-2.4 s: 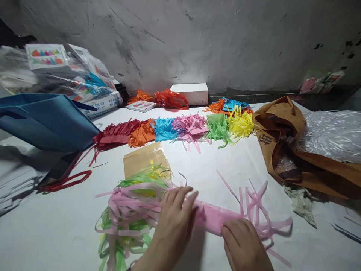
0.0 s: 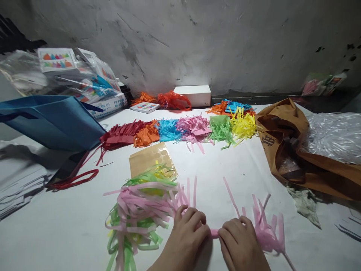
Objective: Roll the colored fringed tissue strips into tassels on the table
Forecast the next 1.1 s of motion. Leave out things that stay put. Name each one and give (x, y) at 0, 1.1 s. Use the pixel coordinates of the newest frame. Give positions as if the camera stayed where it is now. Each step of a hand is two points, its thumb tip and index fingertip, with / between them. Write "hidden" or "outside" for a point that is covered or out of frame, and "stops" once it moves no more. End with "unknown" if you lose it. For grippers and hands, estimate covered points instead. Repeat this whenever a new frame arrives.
pink fringed tissue strip: (214, 233) (221, 239)
left hand: (201, 230)/(209, 234) (214, 237)/(210, 244)
right hand: (221, 231)/(218, 239) (233, 239)/(224, 241)

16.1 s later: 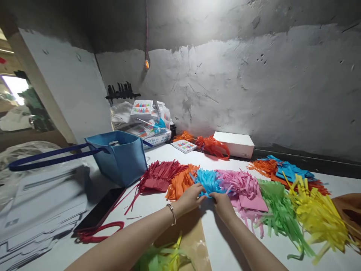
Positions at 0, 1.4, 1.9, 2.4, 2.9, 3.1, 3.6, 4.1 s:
blue fringed tissue strip: (207, 183) (208, 184) (208, 185) (208, 186) (209, 190) (210, 188) (272, 240) outside
left hand: (206, 198)/(205, 195) (207, 200)/(206, 201) (203, 203)/(208, 205) (208, 205)/(209, 206) (208, 195)/(206, 196) (208, 192)/(206, 193) (199, 178)/(198, 179) outside/(255, 228)

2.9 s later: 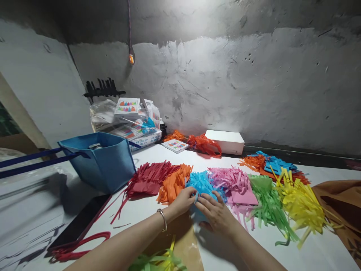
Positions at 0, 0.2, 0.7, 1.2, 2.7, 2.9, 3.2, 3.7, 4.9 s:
blue fringed tissue strip: (202, 190) (203, 188) (263, 232) outside outside outside hidden hidden outside
left hand: (201, 195)/(199, 196) (200, 192)/(199, 194) (191, 179)/(191, 180) (248, 267)/(246, 223) unknown
right hand: (202, 214)/(196, 202) (209, 204)/(204, 206) (307, 264)/outside outside unknown

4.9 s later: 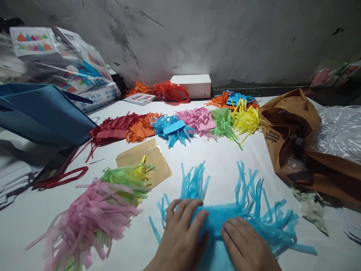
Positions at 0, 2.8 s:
blue fringed tissue strip: (217, 224) (218, 241)
left hand: (203, 223)/(209, 217) (204, 239)/(207, 247)

